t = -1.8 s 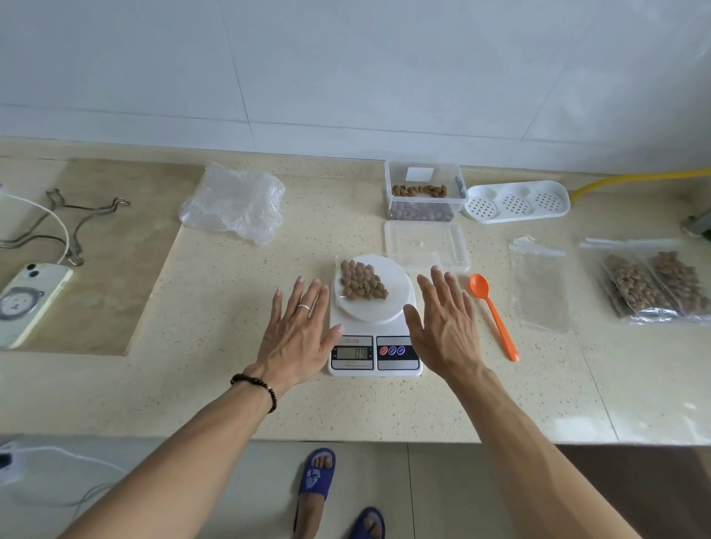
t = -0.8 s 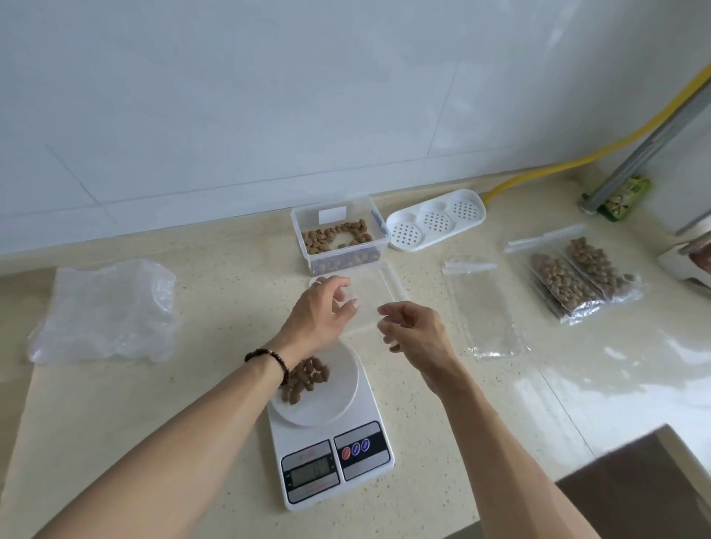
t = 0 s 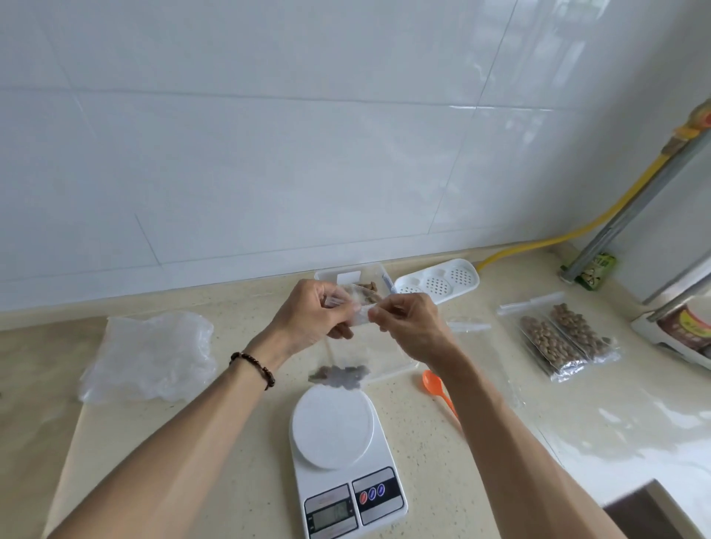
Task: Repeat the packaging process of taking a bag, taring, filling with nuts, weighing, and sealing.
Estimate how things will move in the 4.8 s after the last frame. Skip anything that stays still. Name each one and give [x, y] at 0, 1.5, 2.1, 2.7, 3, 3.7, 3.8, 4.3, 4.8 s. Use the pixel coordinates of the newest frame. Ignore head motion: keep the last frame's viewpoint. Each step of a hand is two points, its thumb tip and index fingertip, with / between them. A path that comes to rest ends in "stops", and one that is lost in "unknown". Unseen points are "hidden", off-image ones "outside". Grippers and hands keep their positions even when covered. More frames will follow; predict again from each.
clear zip bag: [345, 348] [495, 299] [558, 314] [536, 340] [534, 329] [546, 336] stops
clear zip bag: [489, 361] [489, 361] [489, 361] [489, 361] [489, 361] [488, 361] [494, 355] [496, 274] [394, 342]
left hand: [359, 305]/[358, 311] [483, 248]/[489, 263] [559, 319]/[542, 303] [552, 348]/[534, 325] [527, 342]/[507, 315] [481, 352]/[461, 321] [483, 344]/[464, 312] [465, 300]/[470, 286] [340, 355]/[339, 332]
right hand: [366, 308]/[371, 323] [520, 252]/[519, 265] [579, 306]/[591, 314] [571, 343]/[560, 333] [549, 331]/[540, 321] [505, 329]/[496, 315] [510, 320]/[500, 313] [515, 281]/[518, 265] [433, 333]/[431, 329]

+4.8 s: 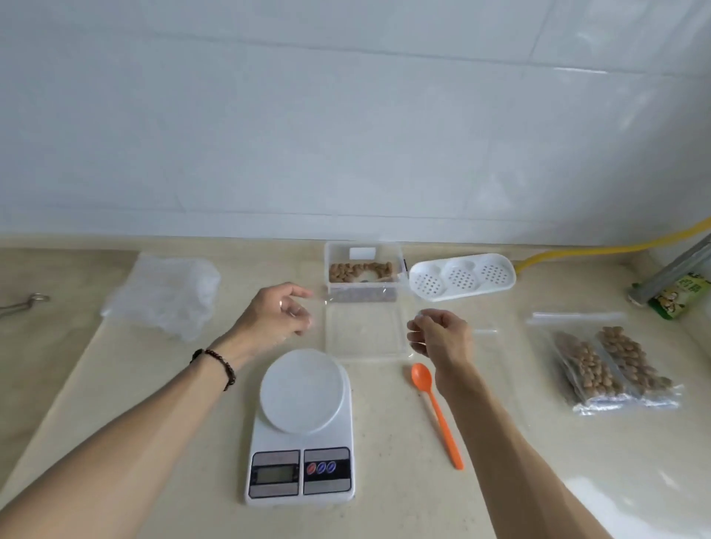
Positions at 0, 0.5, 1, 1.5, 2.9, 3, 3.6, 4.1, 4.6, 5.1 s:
clear zip bag: [364, 322] [296, 390] [293, 394] [293, 394] [293, 394] [293, 394] [327, 389] [345, 340] [369, 342] [381, 370]
left hand: [308, 324]/[312, 301] [257, 365]/[254, 348] [243, 385]/[229, 360] [247, 510]/[233, 459] [256, 505]/[244, 453] [264, 484]/[253, 439] [329, 373]/[321, 332] [362, 366]/[342, 297] [377, 367]/[366, 312] [388, 393]/[387, 338]
right hand: [419, 323]/[417, 318] [356, 394]/[357, 395] [362, 396]/[374, 386] [337, 499]/[350, 463] [324, 490]/[337, 448] [333, 471]/[348, 434] [363, 376]/[371, 369] [356, 345]/[355, 339] [393, 338]/[389, 343] [441, 421]/[440, 426]

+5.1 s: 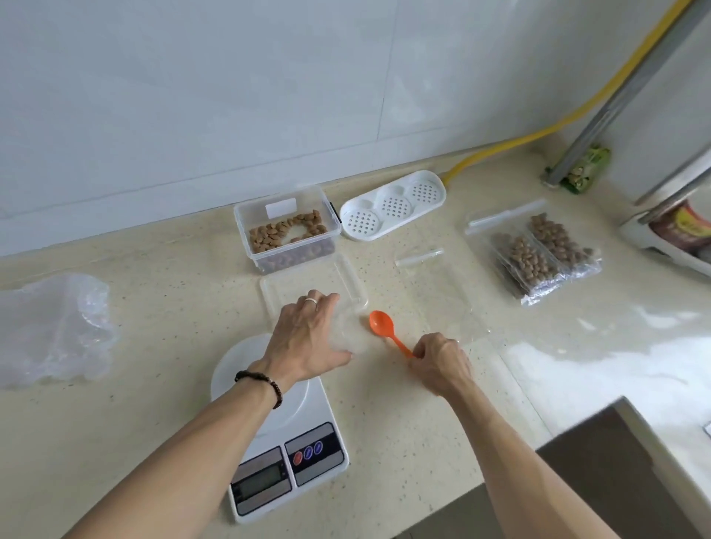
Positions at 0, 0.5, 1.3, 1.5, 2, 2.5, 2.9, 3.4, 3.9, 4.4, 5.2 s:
clear zip bag: [342, 331] [275, 285] [247, 243] [245, 242] [242, 241] [248, 232] [258, 219] [263, 222] [244, 235] [245, 237] [251, 235]
orange plastic spoon: [404, 348] [357, 239] [319, 201] [315, 200] [302, 223] [319, 204] [294, 179] [288, 170] [317, 218] [310, 225] [271, 188]
left hand: [356, 351]/[338, 294] [293, 301]/[270, 251] [264, 254]/[233, 213] [261, 254]/[231, 212] [260, 250]/[225, 208] [264, 241]/[229, 196] [280, 225]/[240, 188] [283, 226]/[241, 189] [260, 246]/[226, 196] [263, 247]/[226, 196] [266, 243]/[232, 194]
right hand: [414, 357]/[413, 361] [365, 247]/[364, 252] [339, 194]/[345, 186] [339, 188]/[335, 189] [321, 203]/[315, 207] [350, 189]/[344, 191] [323, 152]/[317, 156] [320, 146]/[313, 150] [342, 199]/[334, 204] [334, 207]/[328, 209] [293, 164]/[285, 168]

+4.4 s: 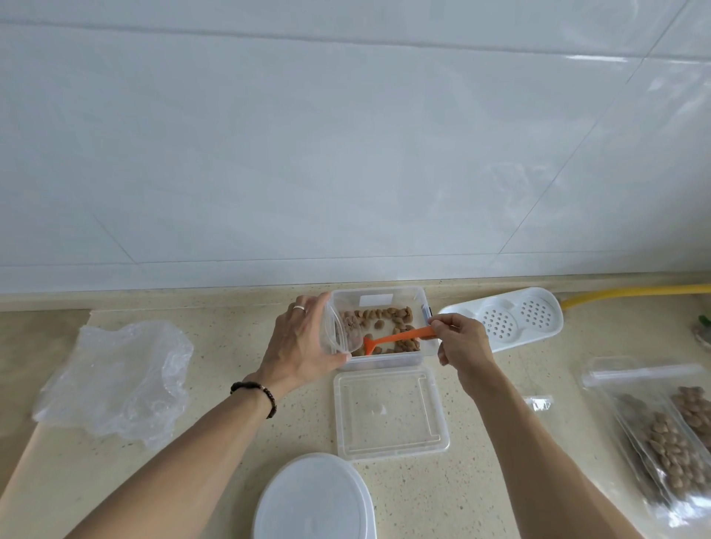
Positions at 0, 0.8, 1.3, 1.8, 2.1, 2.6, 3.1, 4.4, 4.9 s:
orange plastic spoon: [405, 336] [384, 306] [386, 305] [420, 295] [391, 322] [400, 334] [423, 308] [407, 322] [398, 334]
right hand: [437, 323]/[429, 324] [413, 285]/[404, 290] [422, 289]/[414, 293] [459, 285]/[449, 285] [420, 308]/[412, 311] [436, 320]/[427, 323] [467, 301]/[459, 301] [438, 308]/[430, 312] [435, 321]/[426, 322]

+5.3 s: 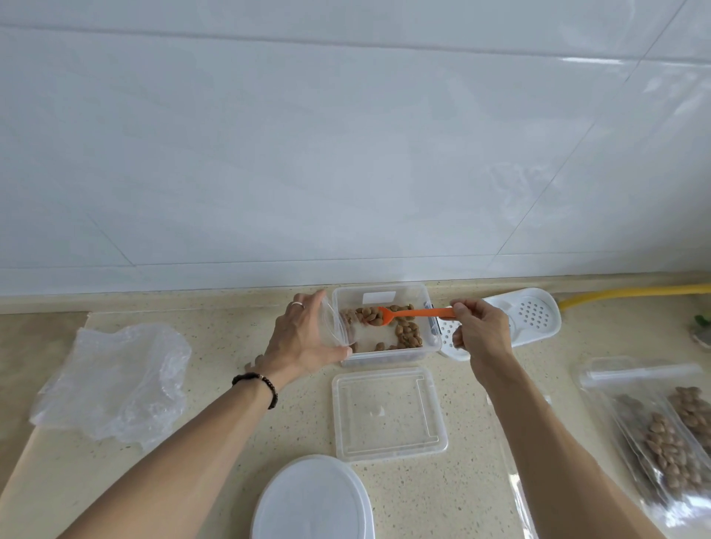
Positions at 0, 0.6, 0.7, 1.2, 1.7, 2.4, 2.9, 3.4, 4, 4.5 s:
clear zip bag: [332, 328] [340, 325] [337, 323] [367, 391] [466, 533] outside outside [337, 505] outside outside
orange plastic spoon: [422, 312] [383, 290] [380, 289] [486, 352] outside outside stops
left hand: [353, 348]/[325, 287] [363, 335]/[330, 276] [361, 333]/[326, 274] [420, 413]/[371, 348] outside/[489, 477] outside/[485, 500] [337, 534]/outside [302, 476]/[310, 451] outside/[251, 537] outside
right hand: [458, 307]/[451, 306] [415, 269]/[403, 275] [415, 270]/[401, 274] [555, 393]/[550, 386] outside outside [439, 512]/[422, 513] [404, 493]/[403, 489] outside/[387, 524] outside

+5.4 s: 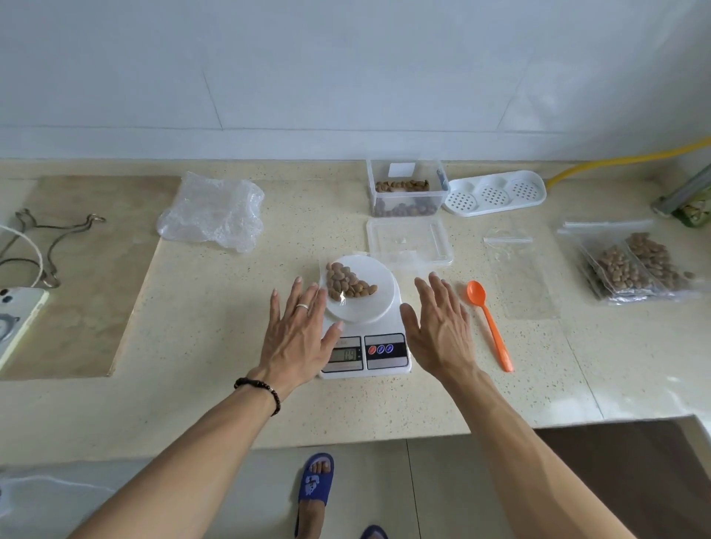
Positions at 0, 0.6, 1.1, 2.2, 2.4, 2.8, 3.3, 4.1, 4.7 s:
clear zip bag: [364, 280] [384, 284] [381, 241] [461, 184] [456, 167] [442, 150] [427, 137] [517, 144] [639, 218]
left hand: [339, 319]/[321, 286] [401, 264]/[400, 236] [400, 185]/[392, 197] [464, 131]/[455, 145] [452, 105]/[451, 118] [437, 104]/[441, 109] [421, 77]/[423, 97] [506, 146]/[502, 153] [647, 234]/[620, 215]
right hand: [405, 301]/[419, 277] [429, 275]/[441, 272] [422, 201]/[421, 203] [480, 124]/[481, 138] [484, 91]/[486, 115] [471, 94]/[473, 117] [452, 83]/[456, 81] [572, 93]/[557, 105] [662, 221]/[677, 239]

